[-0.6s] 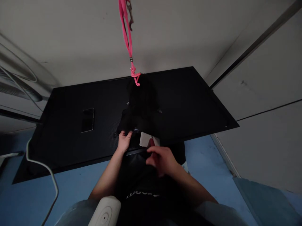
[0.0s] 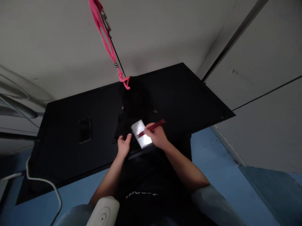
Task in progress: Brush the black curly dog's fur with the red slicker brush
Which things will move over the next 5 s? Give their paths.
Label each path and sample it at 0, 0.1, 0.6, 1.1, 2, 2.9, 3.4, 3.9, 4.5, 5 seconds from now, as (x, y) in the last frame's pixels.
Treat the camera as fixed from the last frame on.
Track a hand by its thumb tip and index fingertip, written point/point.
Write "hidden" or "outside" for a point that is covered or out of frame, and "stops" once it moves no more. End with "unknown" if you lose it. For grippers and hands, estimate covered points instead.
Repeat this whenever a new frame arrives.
red slicker brush: (144, 132) (149, 127) (146, 131) (157, 117) (157, 111) (151, 113) (145, 119) (139, 121) (138, 123) (144, 111)
left hand: (131, 133)/(130, 132) (131, 133)/(131, 132) (132, 134)/(131, 133) (131, 135)/(130, 133) (129, 135)/(126, 135) (129, 134)/(128, 131) (129, 134)/(129, 131) (130, 136)/(126, 137) (133, 136)/(129, 140) (135, 140)/(136, 135)
right hand: (150, 124)/(150, 124) (147, 126)/(148, 125) (152, 119)/(152, 119) (153, 116)/(154, 115) (151, 113)/(152, 112) (149, 110)/(150, 109) (146, 112)/(147, 112) (140, 111)/(141, 110) (138, 112)/(140, 111) (142, 106)/(144, 104)

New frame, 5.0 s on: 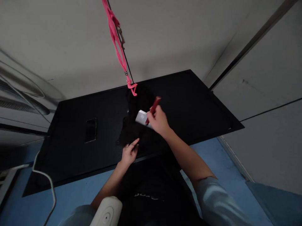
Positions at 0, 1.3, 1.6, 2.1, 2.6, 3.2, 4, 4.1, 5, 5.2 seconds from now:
red slicker brush: (148, 118) (151, 120) (151, 118) (146, 126) (141, 134) (146, 132) (148, 129) (150, 125) (153, 140) (151, 147)
left hand: (137, 146)/(139, 140) (138, 146)/(141, 144) (138, 147)/(140, 144) (138, 147)/(141, 145) (139, 148)/(142, 145) (137, 147)/(139, 146) (137, 146)/(139, 145) (137, 145)/(139, 145) (133, 143)/(136, 143) (122, 134)/(124, 129)
right hand: (147, 113)/(148, 111) (149, 117)/(150, 115) (148, 117)/(149, 115) (145, 120)/(147, 118) (141, 122)/(142, 120) (147, 121)/(149, 119) (152, 119)/(153, 116) (150, 120)/(151, 117) (146, 134)/(149, 135) (147, 139)/(148, 140)

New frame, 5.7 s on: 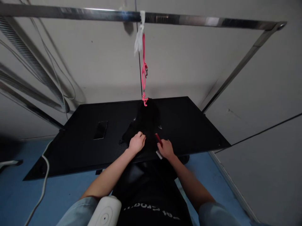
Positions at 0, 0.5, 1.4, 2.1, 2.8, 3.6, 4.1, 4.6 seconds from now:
red slicker brush: (160, 147) (148, 131) (148, 129) (151, 120) (145, 129) (148, 126) (146, 127) (145, 129)
left hand: (145, 138)/(145, 137) (140, 146)/(143, 144) (139, 145)/(141, 144) (139, 146)/(141, 146) (139, 146)/(141, 146) (139, 140)/(137, 143) (140, 142)/(141, 141) (137, 143)/(139, 142)
right hand: (158, 143)/(159, 145) (150, 127)/(151, 127) (147, 125)/(148, 125) (148, 121)/(149, 121) (146, 124)/(146, 124) (148, 122)/(149, 122) (146, 122)/(147, 123) (144, 125)/(145, 124)

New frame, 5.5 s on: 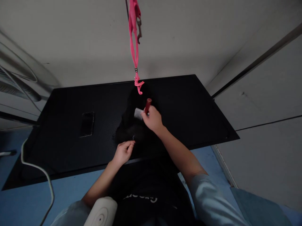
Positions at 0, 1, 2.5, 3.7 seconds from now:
red slicker brush: (144, 112) (140, 126) (152, 125) (138, 145)
left hand: (133, 144)/(136, 142) (134, 144)/(137, 142) (130, 141)/(134, 138) (117, 128)/(117, 129)
right hand: (142, 114)/(143, 113) (140, 117)/(141, 116) (155, 119)/(156, 120) (141, 149)/(139, 151)

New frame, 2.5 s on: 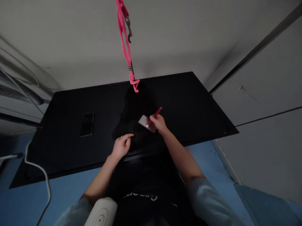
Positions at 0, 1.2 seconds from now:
red slicker brush: (150, 122) (137, 142)
left hand: (129, 138)/(133, 136) (116, 126)/(117, 127)
right hand: (152, 117)/(153, 117) (140, 145)/(138, 148)

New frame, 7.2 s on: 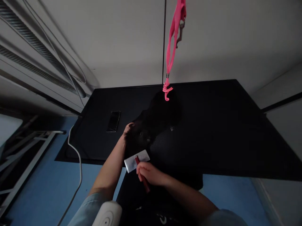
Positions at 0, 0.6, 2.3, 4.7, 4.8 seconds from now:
red slicker brush: (138, 164) (144, 146) (143, 156) (146, 155) (144, 176)
right hand: (140, 160)/(138, 163) (144, 163)/(143, 166) (146, 165)/(143, 168) (147, 163)/(146, 167) (147, 173)/(145, 177)

